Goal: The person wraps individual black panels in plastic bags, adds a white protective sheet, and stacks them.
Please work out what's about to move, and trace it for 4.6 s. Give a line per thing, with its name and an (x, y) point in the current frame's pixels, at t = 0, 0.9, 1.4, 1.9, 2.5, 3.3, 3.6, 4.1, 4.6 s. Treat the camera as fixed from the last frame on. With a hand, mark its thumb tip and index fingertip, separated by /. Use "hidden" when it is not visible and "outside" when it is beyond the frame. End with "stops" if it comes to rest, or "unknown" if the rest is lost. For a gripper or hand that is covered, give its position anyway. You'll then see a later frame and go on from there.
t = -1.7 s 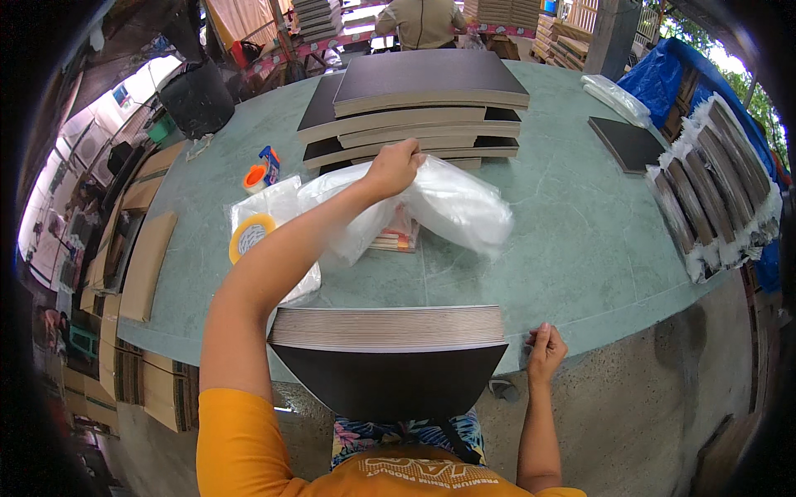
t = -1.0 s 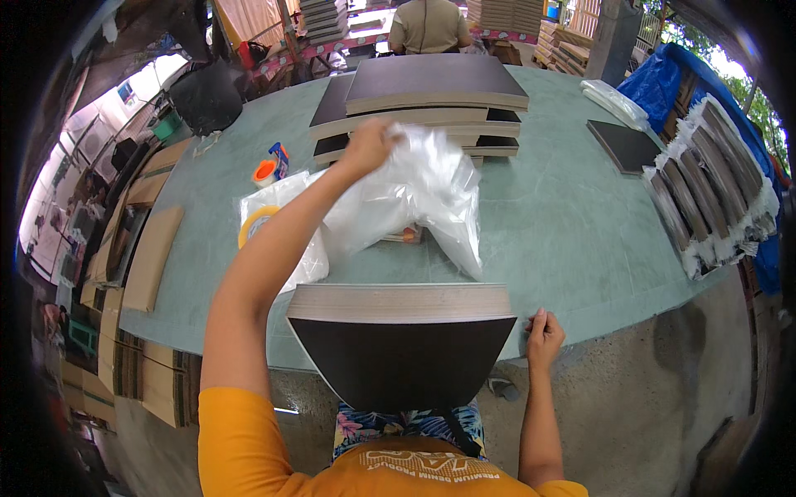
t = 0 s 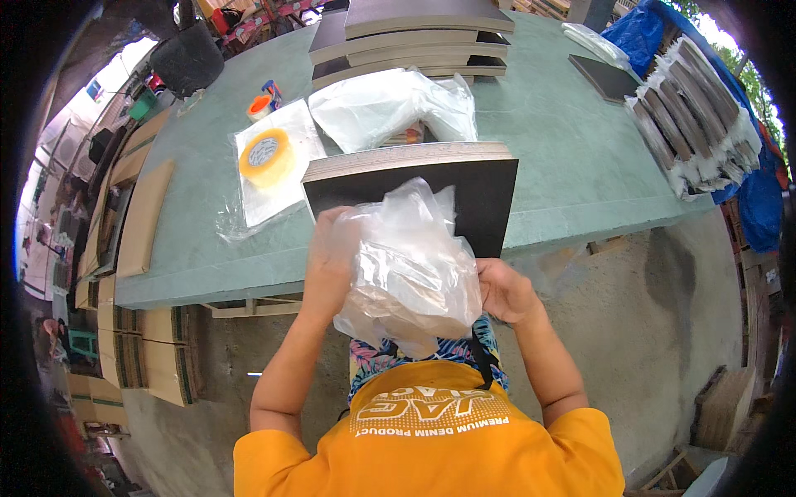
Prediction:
bunch of clear plastic bags: (404, 267) (403, 274) (296, 272) (283, 324) (318, 322) (363, 316) (377, 317) (354, 303) (302, 307)
clear plastic bag: hidden hidden (415, 252) (434, 266) (391, 250) (400, 328) (434, 354) (407, 327) (430, 263)
left hand: (356, 228)/(360, 220) (373, 292)/(377, 282) (360, 277)/(354, 248) (203, 309)/(199, 300) (269, 255)/(267, 250) (354, 241)/(374, 250) (298, 241)/(320, 263) (305, 231)/(330, 248) (340, 308)/(331, 298)
right hand: (496, 259)/(450, 274) (489, 242)/(480, 244) (459, 254)/(445, 254) (533, 237)/(509, 230) (511, 221)/(494, 248) (443, 338)/(430, 330) (492, 375)/(452, 369) (472, 390)/(418, 369) (519, 290)/(497, 264)

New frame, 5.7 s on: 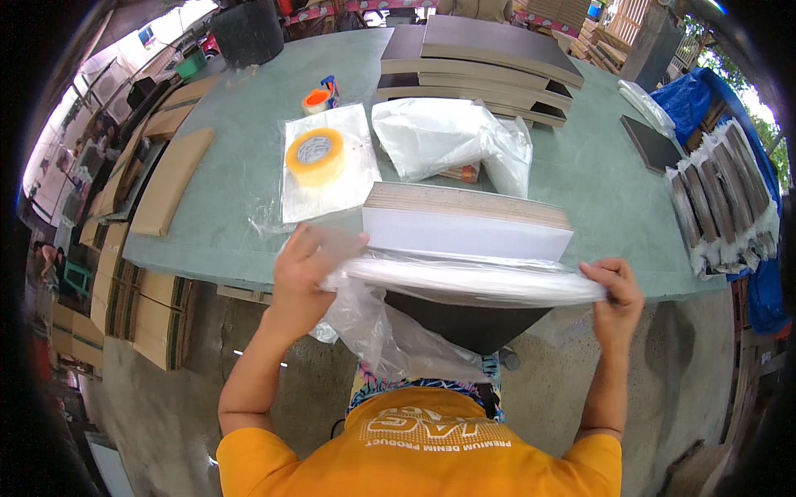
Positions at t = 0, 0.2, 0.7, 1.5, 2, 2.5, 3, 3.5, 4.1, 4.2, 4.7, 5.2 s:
bunch of clear plastic bags: (367, 326) (333, 333) (324, 406) (325, 346) (365, 321) (434, 325) (421, 330) (420, 326) (385, 314) (433, 327) (378, 337) (346, 308)
black panel with white back: (463, 311) (458, 381) (448, 428) (450, 417) stops
clear plastic bag: (463, 280) (460, 378) (452, 444) (450, 428) stops
clear plastic bag: hidden hidden hidden hidden hidden hidden (467, 327) (477, 314) (483, 312) (500, 296) (469, 352) (470, 324)
left hand: (335, 270)/(362, 241) (326, 364)/(345, 344) (348, 398)/(365, 392) (339, 363)/(348, 349) (465, 330)/(458, 325) (455, 340)/(449, 330) (423, 305)/(414, 297) (461, 309)/(449, 300) (476, 325)/(474, 319) (485, 328)/(479, 327) (386, 384)/(422, 374) (387, 353)/(386, 344)
right hand: (587, 291)/(587, 265) (608, 378)/(594, 354) (548, 398)/(537, 391) (575, 330)/(547, 348) (438, 353)/(435, 348) (468, 336)/(460, 293) (500, 331)/(492, 316) (505, 289)/(499, 291) (516, 328)/(520, 276) (527, 302)/(517, 277) (516, 405)/(497, 393) (535, 354)/(525, 334)

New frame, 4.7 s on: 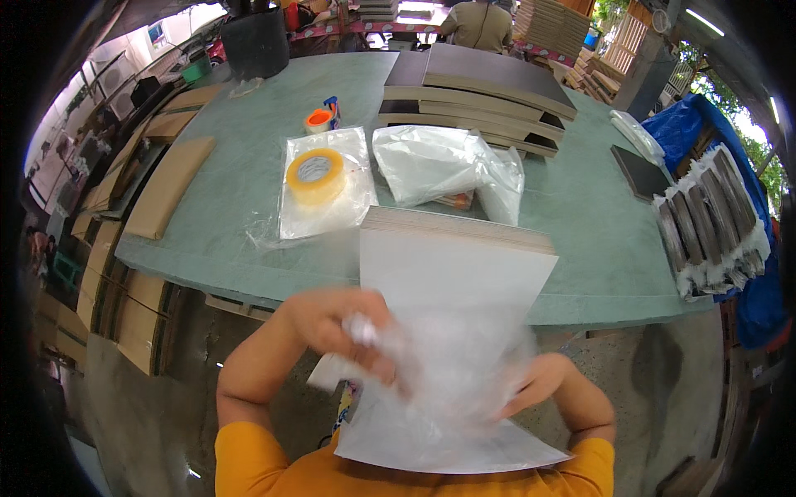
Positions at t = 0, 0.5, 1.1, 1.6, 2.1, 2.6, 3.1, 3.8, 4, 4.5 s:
bunch of clear plastic bags: (373, 348) (338, 324) (332, 324) (340, 357) (330, 359) (317, 370) (362, 355) (465, 327) (450, 320) (461, 340)
black panel with white back: (448, 286) (448, 286) (443, 291) (440, 402) (413, 420) (425, 437) stops
clear plastic bag: (458, 367) (458, 342) (445, 277) (440, 402) (413, 424) (425, 442) stops
left hand: (380, 392)/(414, 384) (377, 369)/(376, 361) (326, 264)/(363, 226) (346, 387)/(359, 378) (360, 362)/(360, 354) (329, 358)/(333, 346) (456, 356)/(447, 346) (453, 381)/(467, 284) (414, 360)/(418, 280) (457, 363)/(460, 299)
right hand: (502, 419)/(484, 409) (520, 373)/(511, 354) (562, 283)/(555, 249) (515, 396)/(502, 386) (474, 379)/(479, 373) (542, 362)/(514, 356) (422, 401)/(421, 387) (482, 331)/(479, 314) (561, 303)/(513, 317) (472, 327)/(473, 309)

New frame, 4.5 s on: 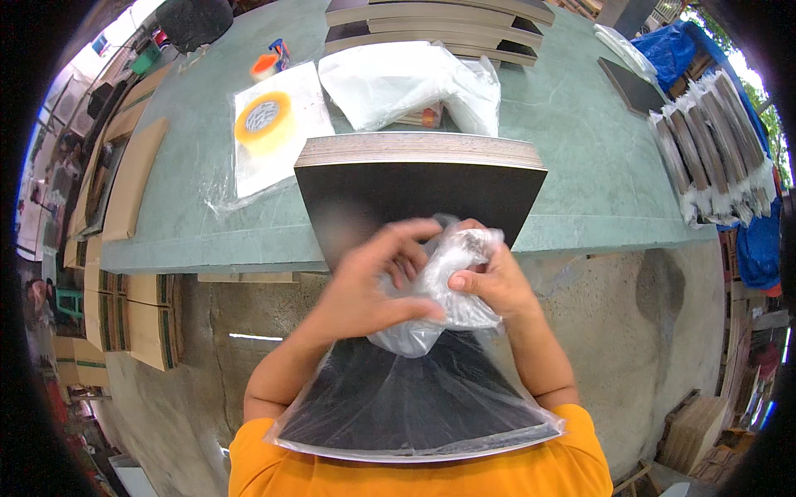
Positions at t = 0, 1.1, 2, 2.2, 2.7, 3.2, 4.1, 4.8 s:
bunch of clear plastic bags: (442, 286) (423, 307) (429, 297) (419, 296) (409, 295) (312, 272) (346, 309) (290, 259)
clear plastic bag: hidden hidden hidden hidden hidden (442, 255) (459, 317) (459, 281)
left hand: (439, 315)/(433, 235) (425, 293)/(418, 273) (434, 286)/(433, 261) (351, 268)/(356, 264) (439, 289)/(425, 281) (263, 246)/(246, 218) (348, 329)/(371, 319) (349, 331)/(357, 314)
right hand: (452, 269)/(453, 244) (478, 307)/(481, 278) (441, 274)/(451, 274) (517, 241)/(496, 241) (461, 247)/(456, 261) (498, 284)/(485, 287) (484, 370)/(469, 354) (526, 286)/(520, 264)

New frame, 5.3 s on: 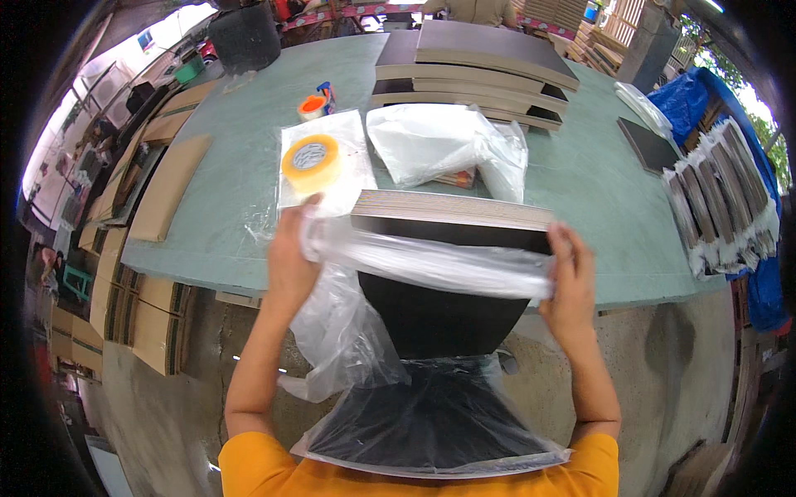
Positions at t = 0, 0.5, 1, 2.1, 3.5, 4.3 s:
bunch of clear plastic bags: (336, 329) (308, 344) (333, 364) (327, 339) (404, 333) (423, 336)
black panel with white back: (445, 286) (447, 358) (439, 410) (440, 423) stops
clear plastic bag: (438, 263) (452, 362) (443, 425) (440, 430) stops
left hand: (322, 238)/(322, 203) (325, 347)/(335, 334) (346, 406)/(360, 398) (424, 362)/(418, 356) (406, 299)/(406, 282) (432, 328)/(425, 317)
right hand: (553, 278)/(542, 237) (573, 359)/(553, 340) (552, 398)/(530, 394) (443, 394)/(436, 379) (490, 338)/(487, 331) (495, 314)/(492, 308)

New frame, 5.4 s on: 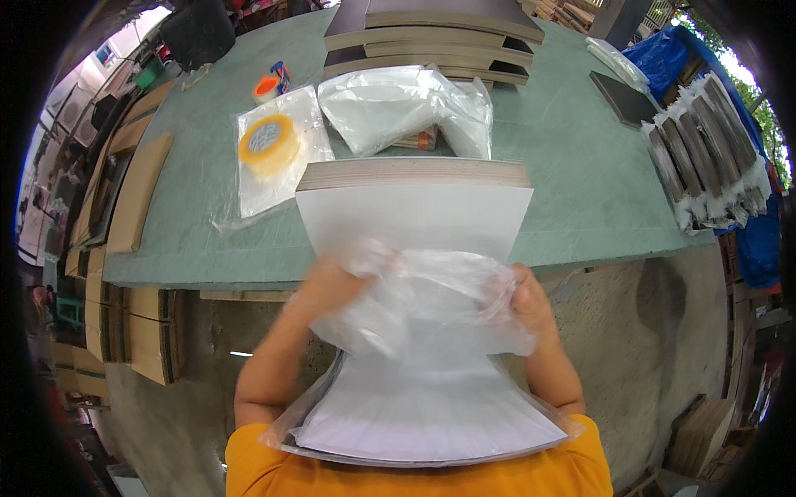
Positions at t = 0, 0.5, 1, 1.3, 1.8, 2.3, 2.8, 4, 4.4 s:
bunch of clear plastic bags: (404, 298) (399, 273) (430, 295) (387, 308) (303, 292) (309, 331) (324, 288) (288, 295) (314, 353)
black panel with white back: (417, 239) (417, 239) (417, 239) (417, 239) (417, 239) (417, 239) (417, 239) (417, 294) (430, 379)
clear plastic bag: (454, 296) (476, 310) (470, 284) (434, 326) (456, 316) (487, 288) (452, 260) (418, 284) (430, 385)
left hand: (384, 269)/(373, 258) (450, 330)/(469, 306) (415, 315)/(423, 297) (385, 334)/(403, 300) (382, 329)/(372, 318) (394, 383)/(391, 370) (355, 272)/(353, 262) (297, 278)/(294, 241) (331, 351)/(342, 339)
right hand: (517, 293)/(501, 292) (473, 252)/(451, 274) (478, 318)/(468, 292) (495, 341)/(469, 332) (555, 365)/(532, 359) (507, 255)/(496, 229) (540, 282)/(531, 272) (560, 288)/(554, 266) (506, 342)/(493, 336)

